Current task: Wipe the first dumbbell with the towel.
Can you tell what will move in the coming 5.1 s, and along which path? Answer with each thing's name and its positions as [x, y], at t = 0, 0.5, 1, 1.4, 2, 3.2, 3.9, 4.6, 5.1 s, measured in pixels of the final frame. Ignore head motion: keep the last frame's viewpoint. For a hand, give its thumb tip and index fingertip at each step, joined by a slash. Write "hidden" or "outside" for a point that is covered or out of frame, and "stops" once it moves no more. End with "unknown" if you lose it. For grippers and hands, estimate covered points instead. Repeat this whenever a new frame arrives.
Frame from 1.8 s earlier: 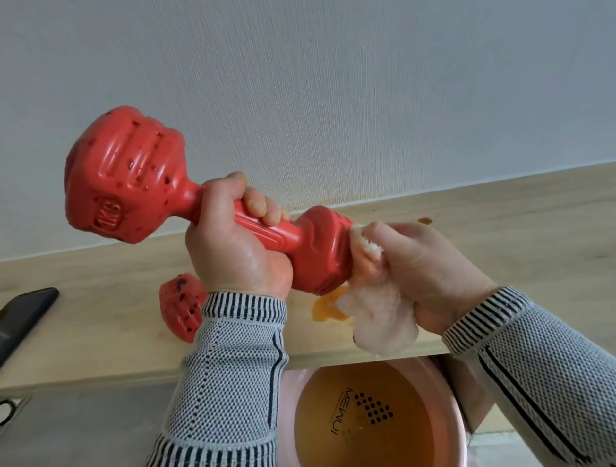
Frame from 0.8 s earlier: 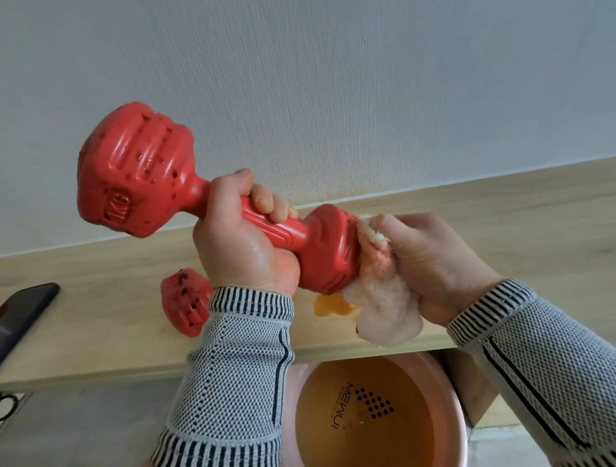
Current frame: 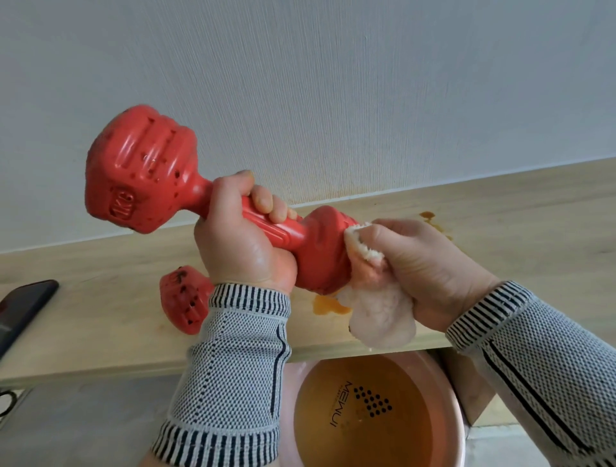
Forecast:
pink and white towel: [376, 291] [372, 290] [368, 295] [365, 292] [369, 290] [369, 289] [377, 285] [385, 286] [378, 275]
left hand: [251, 172]/[252, 196] [264, 175]/[258, 193] [253, 176]/[252, 195] [249, 177]/[246, 199] [256, 176]/[253, 197] [253, 182]/[251, 200] [249, 182]/[246, 202] [230, 161]/[249, 195] [234, 165]/[248, 197]
right hand: [339, 244]/[345, 256] [350, 229]/[348, 248] [332, 256]/[356, 250] [341, 259]/[362, 252] [346, 246]/[357, 250] [335, 256]/[369, 249] [353, 244]/[363, 255] [352, 244]/[336, 242] [354, 229]/[363, 241]

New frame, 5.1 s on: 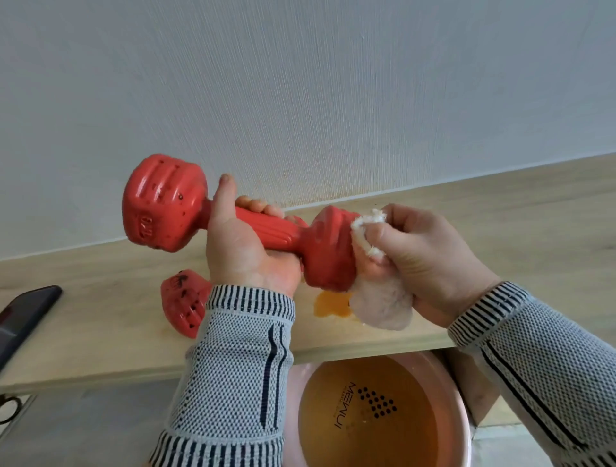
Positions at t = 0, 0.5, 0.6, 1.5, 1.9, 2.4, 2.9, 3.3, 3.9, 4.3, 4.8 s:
red dumbbell: [250, 225] [262, 219] [264, 213] [258, 203] [258, 206] [259, 206] [256, 209] [265, 199] [248, 192] [266, 184] [303, 196]
pink and white towel: [378, 276] [380, 271] [378, 278] [380, 271] [379, 268] [380, 270] [377, 278] [395, 250] [371, 257] [438, 229] [543, 226]
left hand: [232, 168]/[246, 200] [267, 193]/[268, 191] [270, 186]/[273, 188] [266, 177]/[268, 185] [266, 180]/[268, 187] [268, 180]/[270, 188] [265, 180]/[267, 187] [279, 182]/[273, 175] [269, 176]/[265, 173] [286, 159]/[276, 155] [325, 176]/[310, 174]
right hand: [353, 231]/[362, 242] [357, 218]/[356, 230] [347, 220]/[357, 242] [352, 214]/[362, 253] [360, 211]/[357, 248] [352, 209]/[358, 247] [337, 229]/[360, 252] [381, 201]/[366, 210] [374, 203]/[353, 197] [441, 166]/[452, 180] [548, 180]/[540, 185]

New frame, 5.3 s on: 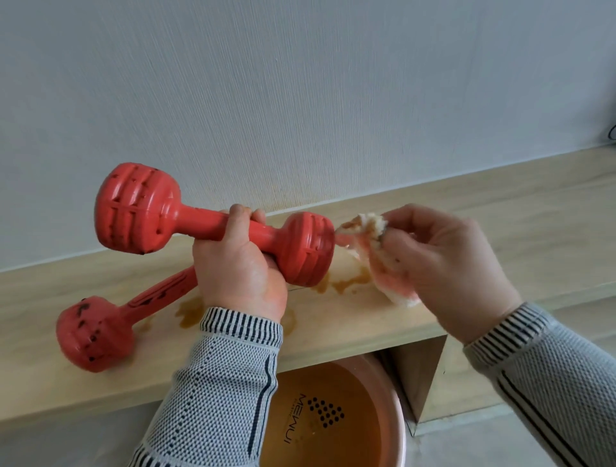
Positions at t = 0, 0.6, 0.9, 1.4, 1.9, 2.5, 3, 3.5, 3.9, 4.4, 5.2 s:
red dumbbell: [221, 226] [225, 226] [222, 228] [231, 224] [235, 220] [242, 228] [224, 228] [229, 228] [233, 229] [241, 223] [245, 225]
pink and white towel: [381, 264] [335, 289] [329, 294] [348, 299] [348, 303] [351, 300] [337, 297] [337, 302] [343, 302] [344, 307] [348, 306]
left hand: [244, 203]/[247, 206] [248, 207]/[239, 208] [246, 207]/[241, 212] [258, 202]/[251, 209] [264, 204]/[256, 209] [266, 208]/[259, 211] [247, 207]/[237, 210] [252, 209]/[247, 212] [255, 209]/[250, 212] [267, 206]/[259, 211] [270, 206]/[262, 213]
right hand: [376, 226]/[368, 235] [325, 251]/[340, 258] [321, 261]/[322, 257] [334, 251]/[332, 261] [338, 253]/[337, 266] [343, 246]/[334, 259] [323, 255]/[332, 262] [320, 276]/[323, 256] [326, 269]/[327, 262] [328, 253]/[332, 263] [331, 247]/[327, 263]

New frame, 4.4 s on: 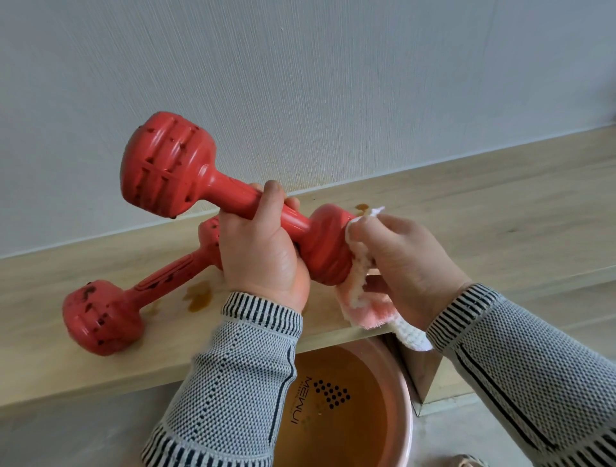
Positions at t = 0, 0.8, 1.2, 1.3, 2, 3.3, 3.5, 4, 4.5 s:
pink and white towel: [359, 288] [362, 288] [359, 287] [360, 287] [375, 288] [372, 289] stops
left hand: [277, 184]/[270, 189] [280, 185]/[273, 191] [268, 186]/[264, 190] [274, 192]/[267, 191] [284, 186]/[276, 197] [263, 178]/[272, 195] [259, 181]/[267, 195] [264, 182]/[274, 198] [267, 181]/[273, 197]
right hand: [342, 232]/[345, 244] [345, 226]/[340, 244] [333, 243]/[350, 241] [337, 225]/[340, 236] [348, 221]/[357, 227] [341, 214]/[350, 224] [332, 239]/[352, 225] [333, 224]/[354, 227] [340, 222]/[355, 229]

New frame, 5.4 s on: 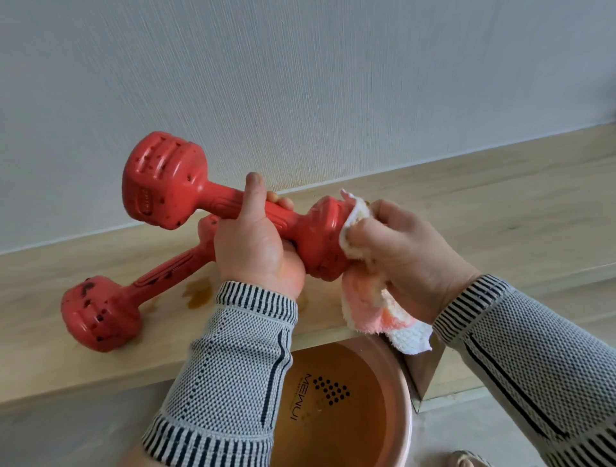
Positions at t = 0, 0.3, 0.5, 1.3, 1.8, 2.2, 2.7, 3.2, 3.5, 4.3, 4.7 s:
red dumbbell: [243, 207] [248, 205] [248, 206] [248, 205] [255, 205] [267, 206] [280, 202] [238, 196] stops
pink and white towel: [369, 284] [371, 283] [370, 284] [379, 274] [378, 278] [375, 281] [396, 279] [386, 266] [364, 279] [388, 279] [363, 292]
left hand: [258, 175]/[262, 189] [266, 175]/[270, 189] [265, 175]/[267, 189] [263, 181]/[267, 189] [269, 183]/[276, 189] [279, 183]/[281, 193] [298, 191]/[291, 188] [257, 172]/[254, 172] [258, 177]/[262, 183] [260, 177]/[260, 181] [256, 177]/[257, 182]
right hand: [342, 233]/[347, 228] [347, 219]/[340, 232] [348, 245]/[353, 226] [364, 209]/[354, 222] [347, 207]/[350, 215] [355, 200]/[336, 204] [379, 188]/[374, 204] [380, 201]/[378, 200] [331, 213]/[340, 212] [370, 191]/[375, 189] [340, 219]/[331, 218]

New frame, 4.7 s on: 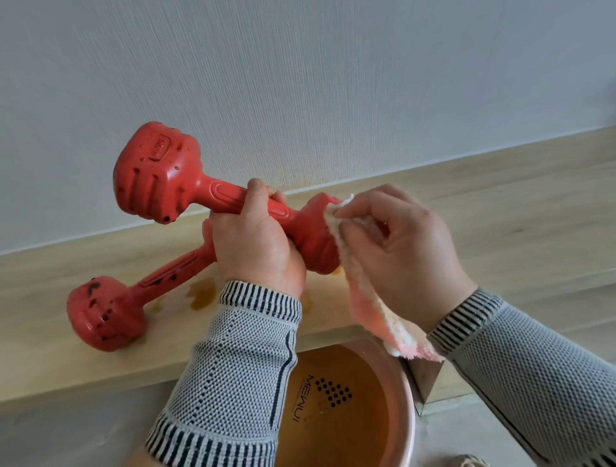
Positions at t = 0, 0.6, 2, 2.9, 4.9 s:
red dumbbell: [243, 201] [242, 203] [236, 205] [241, 196] [184, 191]
pink and white towel: [368, 294] [388, 303] [378, 297] [370, 287] [290, 154]
left hand: [260, 179]/[262, 184] [257, 181]/[255, 185] [255, 183]/[255, 186] [265, 187]/[259, 175] [214, 166]/[249, 168]
right hand: [344, 221]/[336, 219] [346, 217]/[359, 213] [366, 210]/[353, 206] [359, 203]/[352, 198] [276, 221]/[242, 186]

